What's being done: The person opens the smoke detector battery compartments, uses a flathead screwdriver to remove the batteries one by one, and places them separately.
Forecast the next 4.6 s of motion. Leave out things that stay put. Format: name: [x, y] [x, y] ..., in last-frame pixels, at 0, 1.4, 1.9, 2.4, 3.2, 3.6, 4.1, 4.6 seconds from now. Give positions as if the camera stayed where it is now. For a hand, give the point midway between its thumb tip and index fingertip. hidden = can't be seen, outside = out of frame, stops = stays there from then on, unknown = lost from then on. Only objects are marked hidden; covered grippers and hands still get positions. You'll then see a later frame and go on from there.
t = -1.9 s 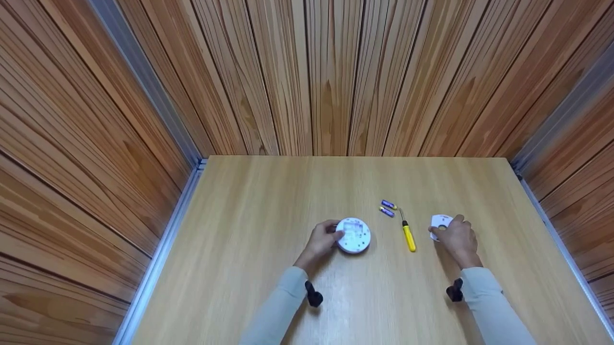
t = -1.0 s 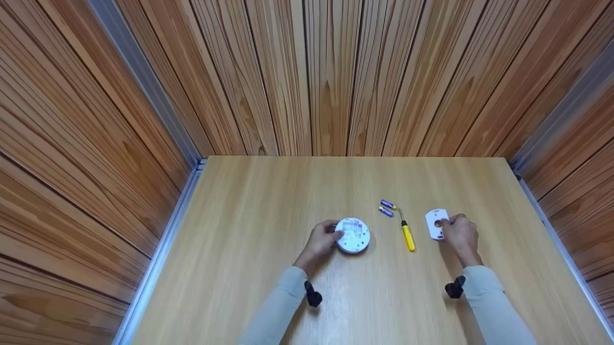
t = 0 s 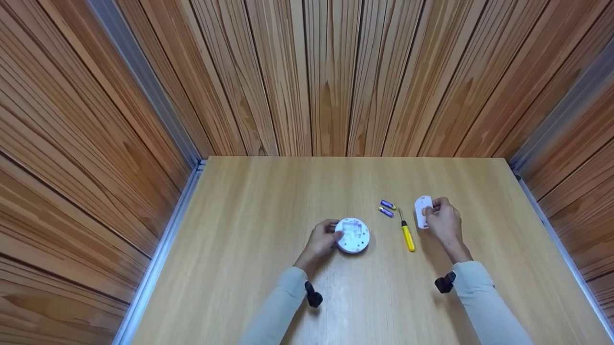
white plastic mounting plate: [424, 212] [392, 213] [383, 212] [377, 213] [362, 222] [356, 226] [351, 229] [349, 232]
right hand: [435, 207] [402, 200] [395, 201] [392, 203] [377, 215] [372, 219] [367, 225] [363, 230]

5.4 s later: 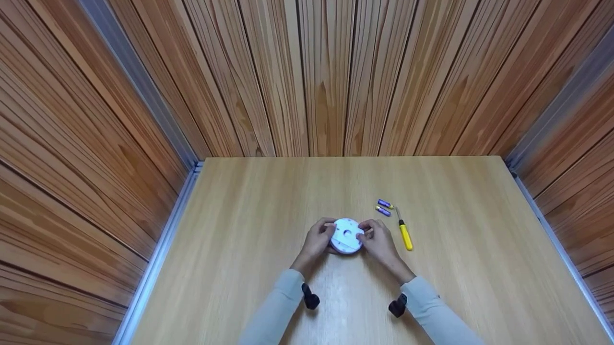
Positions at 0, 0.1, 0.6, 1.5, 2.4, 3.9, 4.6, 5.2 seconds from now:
round white smoke detector: [346, 237] [346, 237] [346, 237] [346, 236] [348, 231] [347, 228] [347, 228] [348, 223]
right hand: [363, 232] [364, 233] [363, 233] [364, 233] [365, 226] [362, 223] [362, 223] [368, 216]

